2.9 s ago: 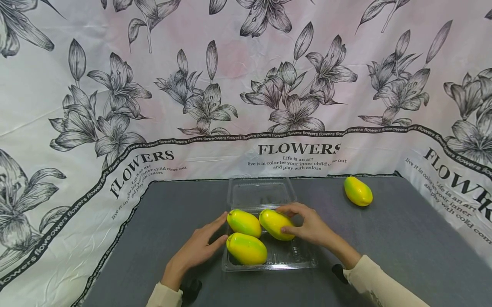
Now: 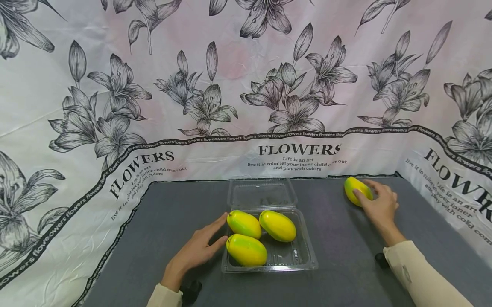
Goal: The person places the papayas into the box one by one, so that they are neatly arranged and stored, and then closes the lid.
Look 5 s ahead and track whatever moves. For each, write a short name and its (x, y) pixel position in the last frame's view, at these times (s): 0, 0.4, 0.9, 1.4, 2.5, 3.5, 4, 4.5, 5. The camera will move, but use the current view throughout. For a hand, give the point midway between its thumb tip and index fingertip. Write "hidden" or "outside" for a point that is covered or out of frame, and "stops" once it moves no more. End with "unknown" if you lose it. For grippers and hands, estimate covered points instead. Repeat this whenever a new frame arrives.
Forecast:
yellow-green papaya: (357, 191) (358, 191) (358, 191) (357, 192) (355, 192) (355, 192) (355, 192) (352, 191) (343, 190)
right hand: (362, 184) (363, 182) (364, 181) (365, 179) (358, 182) (359, 184) (359, 184) (355, 182) (347, 181)

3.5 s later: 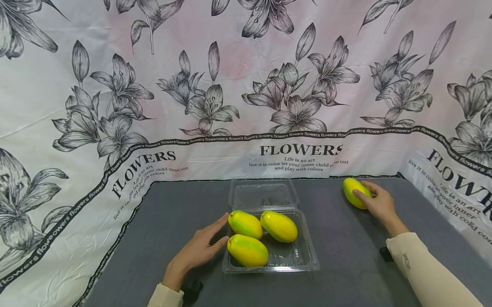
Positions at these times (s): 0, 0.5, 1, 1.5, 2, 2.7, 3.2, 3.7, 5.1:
yellow-green papaya: (357, 193) (357, 193) (354, 192) (344, 190) (335, 191) (326, 197) (314, 208) (301, 220) (284, 247)
right hand: (361, 184) (361, 184) (357, 183) (349, 182) (341, 184) (332, 192) (320, 203) (308, 216) (290, 245)

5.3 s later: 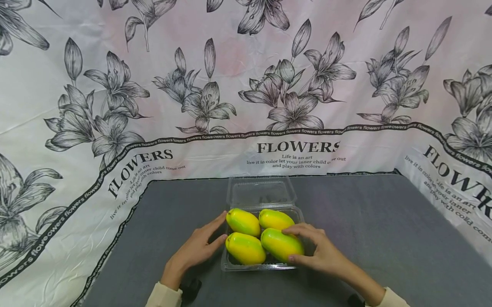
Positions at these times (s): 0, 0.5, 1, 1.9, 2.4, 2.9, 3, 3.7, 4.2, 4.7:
right hand: (288, 244) (288, 246) (291, 234) (301, 192) (291, 186) (290, 185) (290, 184) (294, 176) (297, 171) (298, 166)

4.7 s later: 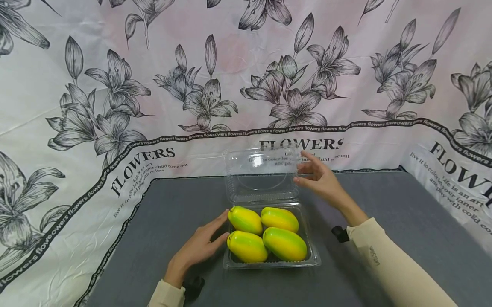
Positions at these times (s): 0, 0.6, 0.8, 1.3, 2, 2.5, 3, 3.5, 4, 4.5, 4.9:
left hand: (234, 221) (235, 221) (235, 221) (234, 221) (235, 220) (234, 219) (225, 214) (233, 226) (233, 227) (231, 222) (233, 229)
right hand: (301, 164) (307, 173) (310, 182) (315, 204) (317, 225) (314, 223) (314, 223) (312, 231) (311, 232) (310, 227) (309, 225)

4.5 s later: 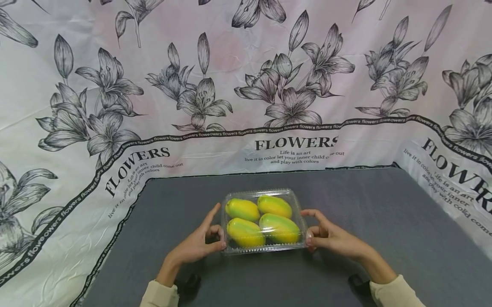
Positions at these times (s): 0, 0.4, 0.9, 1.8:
left hand: (227, 221) (229, 228) (231, 231) unknown

